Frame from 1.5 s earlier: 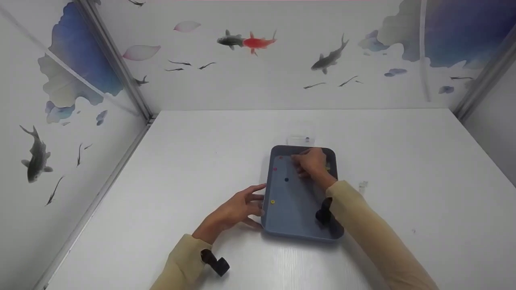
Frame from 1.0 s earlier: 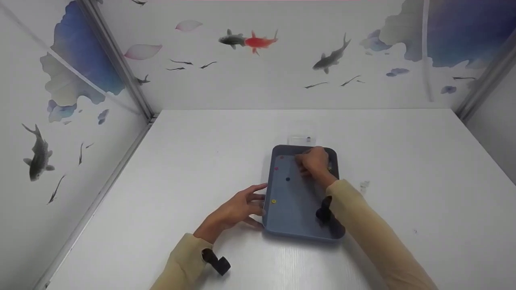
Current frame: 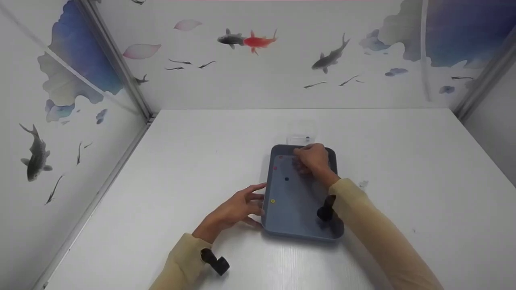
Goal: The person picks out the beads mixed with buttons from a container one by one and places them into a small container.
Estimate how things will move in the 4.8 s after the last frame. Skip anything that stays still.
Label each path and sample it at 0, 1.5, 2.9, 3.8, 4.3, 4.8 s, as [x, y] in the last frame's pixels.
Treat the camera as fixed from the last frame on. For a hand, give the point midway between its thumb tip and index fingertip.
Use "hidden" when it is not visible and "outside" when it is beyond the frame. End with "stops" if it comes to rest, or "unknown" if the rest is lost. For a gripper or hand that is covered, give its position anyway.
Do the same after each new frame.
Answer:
blue glass bead: [295, 152] [301, 134] [302, 136] hidden hidden hidden
right hand: [300, 155] [306, 135] [313, 133] [320, 139] [329, 148] [332, 164]

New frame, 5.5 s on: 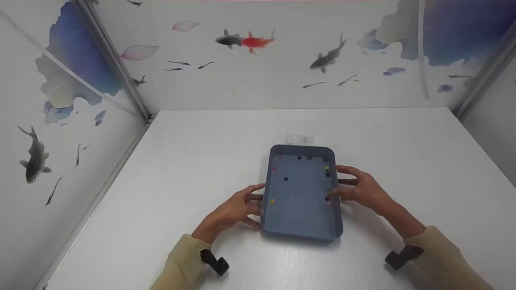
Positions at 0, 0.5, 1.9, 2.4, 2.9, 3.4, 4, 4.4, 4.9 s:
left hand: [268, 199] [267, 199] [269, 199] [266, 186] [280, 180] [290, 171] [300, 158] [304, 150] [306, 149]

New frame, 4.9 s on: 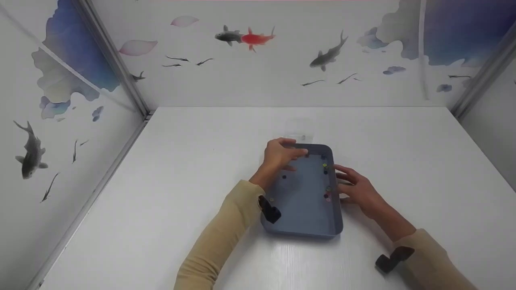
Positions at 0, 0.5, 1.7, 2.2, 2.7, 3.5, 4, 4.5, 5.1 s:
left hand: [305, 147] [307, 150] [309, 155] [309, 155] [309, 155] [311, 157] [310, 158] [311, 155] [312, 151]

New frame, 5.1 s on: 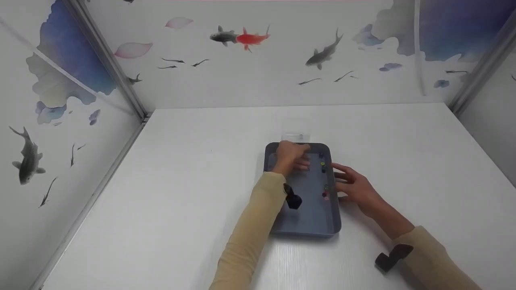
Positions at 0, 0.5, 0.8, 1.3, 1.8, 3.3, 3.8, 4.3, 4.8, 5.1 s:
green glass bead: [309, 149] [305, 143] [302, 137] [295, 134] stops
left hand: [309, 150] [306, 145] [303, 139] [297, 135] [294, 135] [310, 154] [315, 163] [319, 173] [325, 179] [328, 182]

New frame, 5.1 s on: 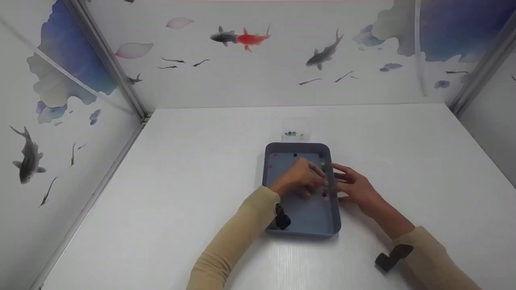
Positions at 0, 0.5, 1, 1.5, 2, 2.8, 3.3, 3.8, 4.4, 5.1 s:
yellow-green and orange glass bead: [326, 188] [326, 188] [326, 187] [327, 186] [325, 179] [314, 165] [306, 153] [301, 141] [291, 134] [293, 132]
left hand: [328, 182] [329, 183] [329, 187] [329, 188] [325, 180] [317, 165] [310, 154] [304, 142] [293, 135] [297, 133]

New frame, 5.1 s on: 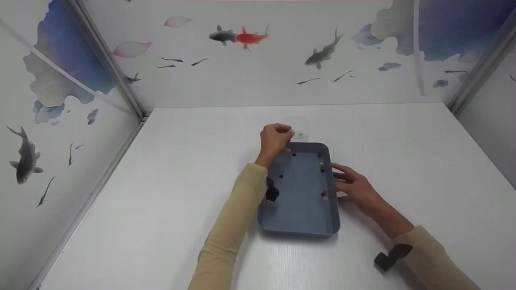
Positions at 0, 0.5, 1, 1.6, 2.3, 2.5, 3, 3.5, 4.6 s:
left hand: [296, 132] [296, 132] [298, 132] [311, 140] [319, 153] [321, 157] [324, 162] stops

